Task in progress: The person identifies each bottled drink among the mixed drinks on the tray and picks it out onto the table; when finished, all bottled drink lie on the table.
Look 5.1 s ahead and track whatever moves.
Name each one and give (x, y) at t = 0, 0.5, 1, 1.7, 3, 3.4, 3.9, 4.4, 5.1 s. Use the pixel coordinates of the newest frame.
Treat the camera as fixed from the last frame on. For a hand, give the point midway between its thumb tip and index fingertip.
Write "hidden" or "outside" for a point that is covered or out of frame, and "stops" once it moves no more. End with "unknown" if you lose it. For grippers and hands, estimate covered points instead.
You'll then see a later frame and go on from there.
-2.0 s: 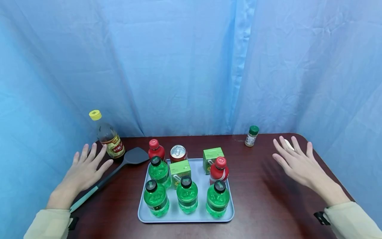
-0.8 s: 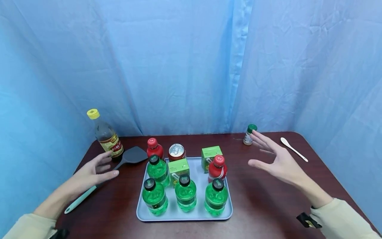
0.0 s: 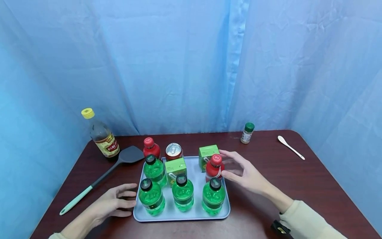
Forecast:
small red bottle with red cap: (215, 168) (214, 168) (214, 168) (215, 167) (222, 162) (234, 151) (245, 148) (246, 149) (243, 152)
right hand: (224, 162) (218, 165) (217, 165) (217, 164) (227, 154) (240, 143) (251, 139) (251, 140) (249, 143)

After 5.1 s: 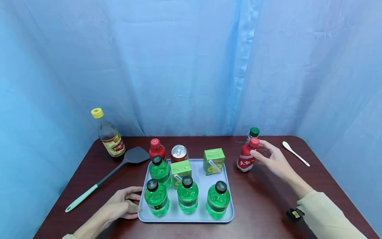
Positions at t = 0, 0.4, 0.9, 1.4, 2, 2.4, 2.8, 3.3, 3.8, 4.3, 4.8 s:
right hand: (254, 147) (252, 148) (252, 147) (252, 148) (256, 142) (251, 167) (230, 193) (222, 193) (222, 193) (221, 193) (220, 196)

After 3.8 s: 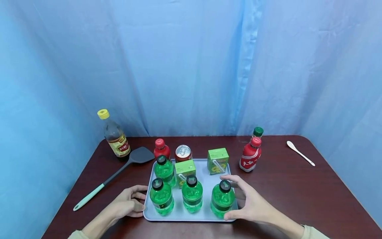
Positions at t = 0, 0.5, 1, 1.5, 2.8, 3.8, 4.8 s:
green soda bottle with black cap: (223, 199) (222, 199) (223, 199) (222, 199) (239, 184) (270, 165) (277, 156)
right hand: (226, 192) (225, 192) (224, 195) (224, 195) (241, 182) (273, 162) (281, 150)

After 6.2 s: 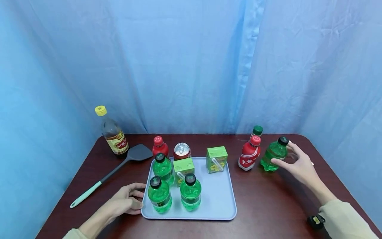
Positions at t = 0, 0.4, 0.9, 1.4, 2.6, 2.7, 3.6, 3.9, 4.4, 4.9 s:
right hand: (280, 150) (279, 150) (292, 138) (271, 143) (197, 189) stops

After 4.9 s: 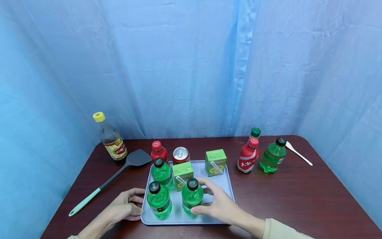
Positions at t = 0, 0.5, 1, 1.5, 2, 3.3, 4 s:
green soda bottle with black cap: (193, 197) (200, 194) (222, 186) (253, 175) (288, 161) (299, 156) (299, 158)
right hand: (194, 192) (202, 190) (224, 183) (255, 171) (291, 158) (305, 150) (304, 153)

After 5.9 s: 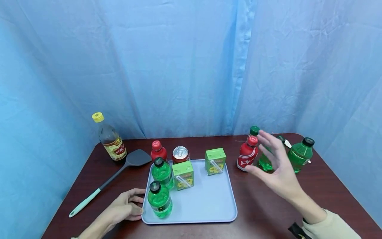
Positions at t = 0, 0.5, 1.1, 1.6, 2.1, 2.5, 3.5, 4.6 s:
green soda bottle with black cap: (159, 200) (159, 200) (159, 200) (159, 199) (159, 199) (159, 199) (193, 187) (254, 171)
right hand: (256, 150) (211, 171) (172, 188) (161, 195) (161, 194) (161, 194) (194, 184) (256, 168)

